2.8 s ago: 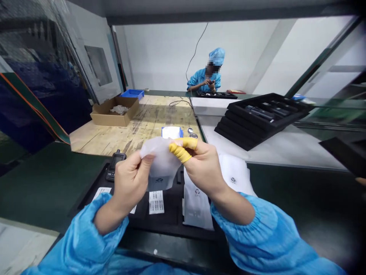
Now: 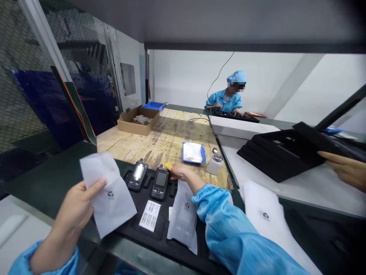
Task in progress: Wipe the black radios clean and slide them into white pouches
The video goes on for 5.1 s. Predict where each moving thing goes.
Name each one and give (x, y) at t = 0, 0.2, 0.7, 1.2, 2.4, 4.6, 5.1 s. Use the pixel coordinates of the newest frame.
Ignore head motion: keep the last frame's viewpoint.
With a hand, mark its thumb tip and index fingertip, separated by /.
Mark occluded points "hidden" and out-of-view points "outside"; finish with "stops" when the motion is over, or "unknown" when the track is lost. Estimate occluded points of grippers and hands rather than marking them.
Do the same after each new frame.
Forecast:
white pouch: (109, 194) (121, 203) (143, 213) (158, 214) (168, 190) hidden hidden
black radio: (160, 183) (161, 183) (177, 156) (191, 162) (207, 195) hidden hidden
left hand: (110, 180)/(107, 179) (124, 187)/(122, 190) (151, 200)/(144, 205) (167, 204)/(160, 210) (161, 201)/(169, 192) unknown
right hand: (165, 166)/(166, 168) (164, 166)/(164, 168) (187, 144)/(185, 141) (199, 142)/(197, 137) (221, 180)/(207, 158) (173, 215)/(193, 186) (174, 216)/(185, 195)

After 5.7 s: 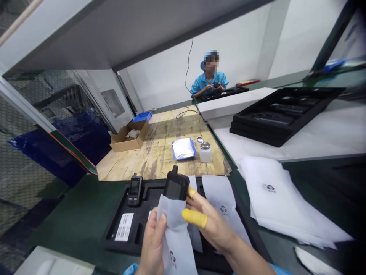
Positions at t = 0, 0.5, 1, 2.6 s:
white pouch: (176, 241) (171, 245) (162, 251) (153, 213)
black radio: (176, 191) (173, 194) (158, 199) hidden
left hand: (166, 215)/(167, 210) (168, 222)/(165, 214) (164, 226)/(161, 206) (156, 181)/(155, 187)
right hand: (181, 210)/(171, 182) (185, 188)/(175, 195) (160, 224)/(157, 195) unknown

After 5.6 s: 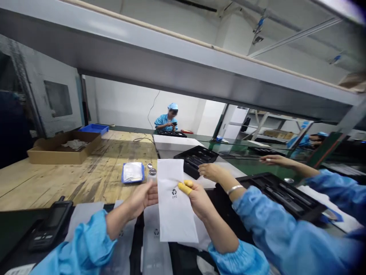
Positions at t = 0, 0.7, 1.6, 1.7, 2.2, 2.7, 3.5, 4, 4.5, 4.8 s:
white pouch: (174, 200) outside outside outside outside outside outside outside outside outside
black radio: (51, 225) (51, 225) (51, 225) (43, 240) (38, 198) (46, 214) (80, 202) (86, 202) (81, 202) (77, 201)
left hand: (148, 178)/(162, 189) outside outside outside outside outside outside (48, 272)/outside (43, 274)/outside outside
right hand: (177, 184)/(178, 188) (75, 223)/(80, 221) (67, 214)/(51, 223) (66, 215)/(52, 221) (84, 178)/(59, 177) (101, 183)/(72, 187) (116, 183)/(98, 179) (122, 182)/(102, 180) (120, 182)/(101, 179) (117, 181)/(96, 178)

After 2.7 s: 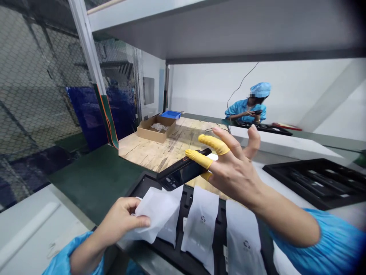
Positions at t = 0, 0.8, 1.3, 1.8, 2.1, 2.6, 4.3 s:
white pouch: (153, 213) (165, 216) (167, 215) (168, 212) (170, 214) (168, 212) (158, 175)
black radio: (183, 172) (216, 174) (221, 175) (217, 174) (215, 173) (221, 182) (170, 189)
left hand: (153, 223)/(147, 221) (171, 215)/(159, 214) (172, 210)/(158, 214) (170, 210)/(159, 214) (171, 213)/(158, 219) (170, 207)/(161, 213) (140, 153)/(147, 157)
right hand: (207, 160)/(189, 155) (225, 164)/(212, 155) (233, 165)/(214, 157) (231, 165)/(215, 155) (227, 163)/(210, 154) (232, 171)/(213, 165) (165, 155)/(160, 154)

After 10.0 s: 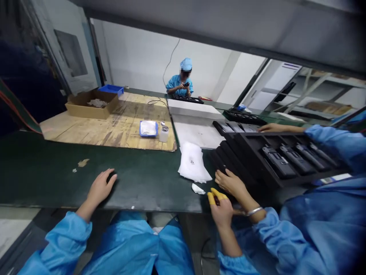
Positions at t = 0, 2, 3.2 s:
left hand: (117, 177)/(116, 172) (117, 177)/(116, 177) (108, 183)/(111, 187)

